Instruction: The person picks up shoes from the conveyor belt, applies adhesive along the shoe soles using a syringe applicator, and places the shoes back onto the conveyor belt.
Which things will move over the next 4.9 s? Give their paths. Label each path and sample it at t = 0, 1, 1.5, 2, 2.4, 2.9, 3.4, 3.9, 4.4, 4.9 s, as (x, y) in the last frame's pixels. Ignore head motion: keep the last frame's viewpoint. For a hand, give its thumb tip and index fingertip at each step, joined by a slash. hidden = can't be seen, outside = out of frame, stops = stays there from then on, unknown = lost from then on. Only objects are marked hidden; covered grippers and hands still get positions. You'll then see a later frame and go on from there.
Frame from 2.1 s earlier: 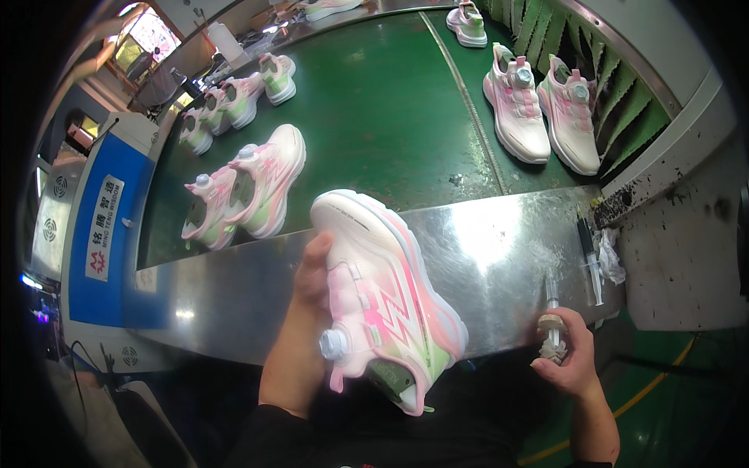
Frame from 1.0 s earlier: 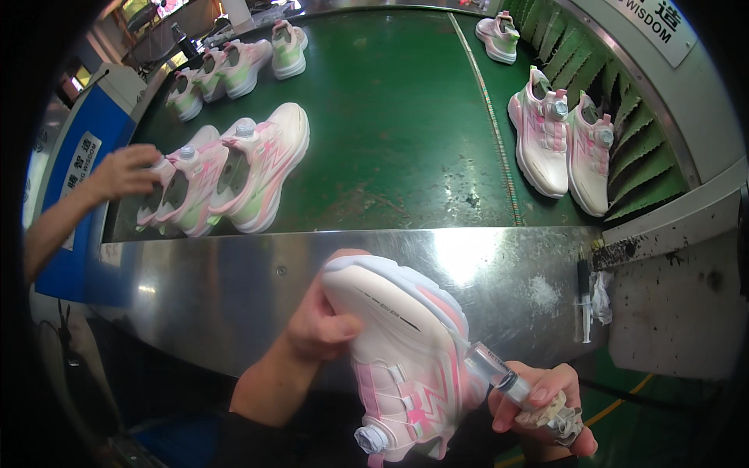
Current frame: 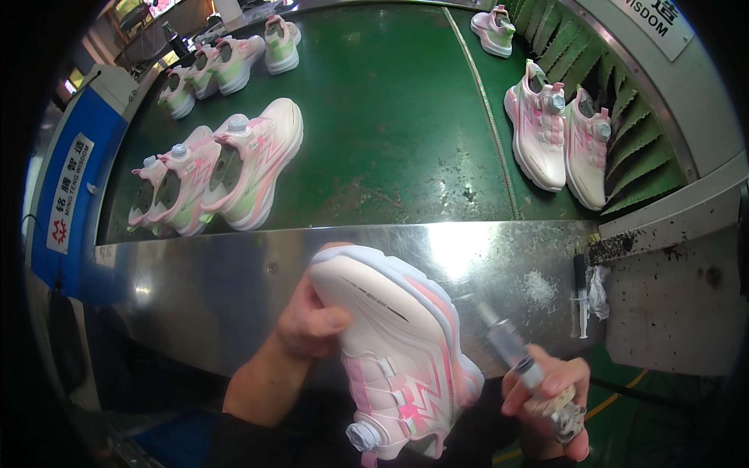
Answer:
pink and white sneaker: (396, 349) (376, 355) (386, 357) (378, 359) (378, 357) (376, 357) (370, 354) (365, 346) (373, 356) (366, 351)
clear glue syringe with wrapped plunger: (523, 365) (454, 340) (534, 340) (524, 343) (506, 304) (518, 315) (471, 306) (447, 326) (498, 315) (532, 334)
left hand: (343, 322)/(370, 255) (332, 335)/(356, 269) (335, 330)/(360, 257) (326, 330)/(356, 259) (327, 324)/(354, 255) (327, 327)/(351, 259) (324, 317)/(358, 257) (330, 315)/(363, 261) (331, 320)/(356, 256) (305, 299)/(345, 257)
right hand: (564, 452)/(548, 383) outside/(435, 393) outside/(500, 388) (445, 462)/(498, 393) (504, 453)/(528, 293) (443, 455)/(516, 340) (491, 435)/(498, 279) (399, 431)/(410, 377) (430, 446)/(461, 337) (516, 433)/(535, 330)

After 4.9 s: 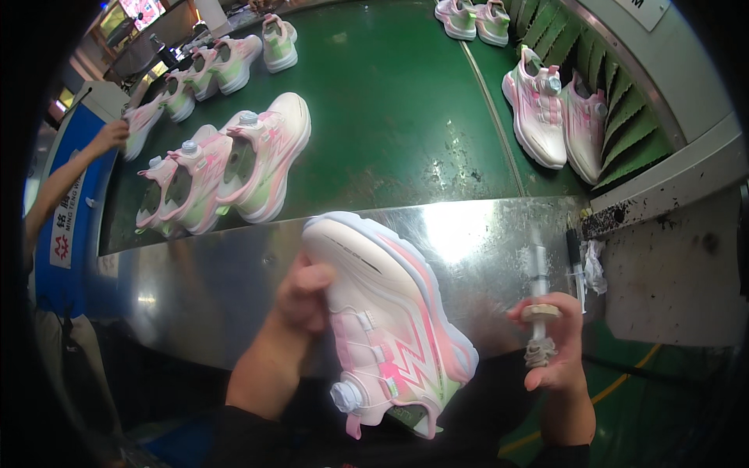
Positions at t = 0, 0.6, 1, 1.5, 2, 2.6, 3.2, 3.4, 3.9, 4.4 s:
pink and white sneaker: (386, 322) (388, 323) (387, 332) (388, 343) (386, 343) (383, 339) (381, 334) (373, 332) stops
clear glue syringe with wrapped plunger: (540, 298) (561, 324) (545, 360) (490, 387) (477, 376) (481, 378) (484, 387) (480, 386) (474, 395) (492, 395)
left hand: (327, 275)/(362, 235) (328, 280)/(362, 236) (326, 307)/(349, 239) (336, 330)/(353, 259) (335, 331)/(350, 260) (326, 319)/(344, 251) (319, 311)/(341, 238) (313, 307)/(340, 236) (303, 299)/(342, 238) (304, 292)/(343, 235)
right hand: (532, 394)/(541, 295) (546, 382)/(563, 322) (569, 436)/(553, 359) (591, 456)/(522, 401) (580, 452)/(508, 392) (569, 456)/(508, 397) (553, 467)/(503, 404) (548, 467)/(499, 405) outside/(490, 414) outside/(512, 419)

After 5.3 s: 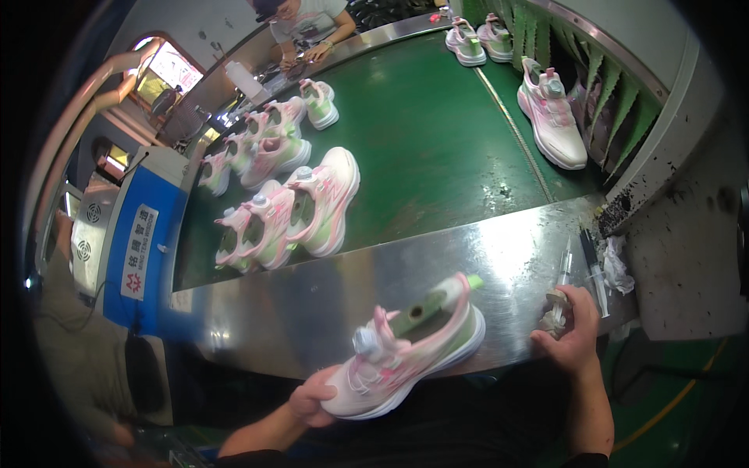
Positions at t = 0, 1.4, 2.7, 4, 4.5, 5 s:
pink and white sneaker: (404, 355) (508, 121) stops
pink and white sneaker: (322, 204) (324, 271) (368, 317) (362, 353) (353, 343) (348, 330)
clear glue syringe with wrapped plunger: (561, 292) (539, 334) (510, 343) (366, 379) (415, 376) (440, 362)
left hand: (335, 386)/(366, 364) (313, 320)/(288, 265) (324, 290)/(347, 247) (346, 367)/(346, 296) (330, 350)/(335, 278) (308, 313)/(331, 258)
right hand: (528, 334)/(557, 292) (509, 384)/(537, 333) (553, 446)/(530, 342) outside/(372, 399) outside/(418, 390) (529, 449)/(452, 373)

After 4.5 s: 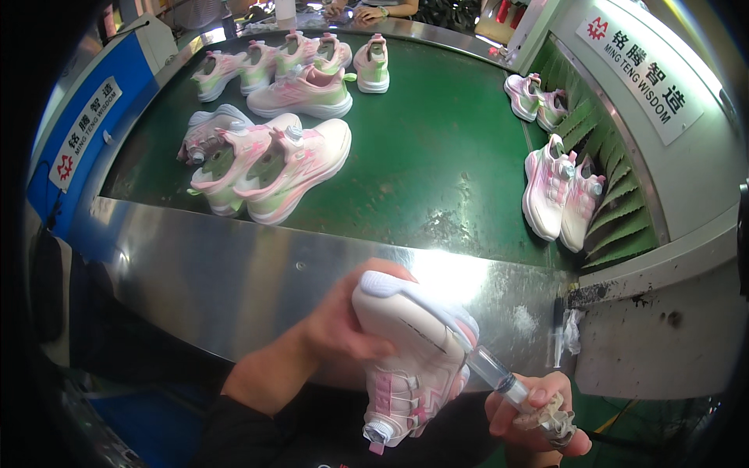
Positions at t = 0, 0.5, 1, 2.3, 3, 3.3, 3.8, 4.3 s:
pink and white sneaker: (412, 353) (400, 337) (391, 324) (388, 319) (333, 327) (315, 329) (322, 353) (348, 361)
clear glue syringe with wrapped plunger: (510, 387) (492, 377) (480, 385) (472, 416) (461, 397) (450, 396) (438, 406) (435, 424)
left hand: (386, 359)/(402, 280) (363, 311)/(384, 252) (353, 276)/(386, 246) (349, 237)/(384, 236) (275, 278)/(290, 270) (247, 310)/(260, 300) (273, 382)/(272, 345) (316, 437)/(324, 387)
right hand: (589, 438)/(527, 396) (565, 434)/(509, 386) (539, 443)/(491, 391) outside/(480, 425) (479, 459)/(461, 406) (461, 459)/(450, 404) (445, 467)/(440, 414) outside/(436, 435)

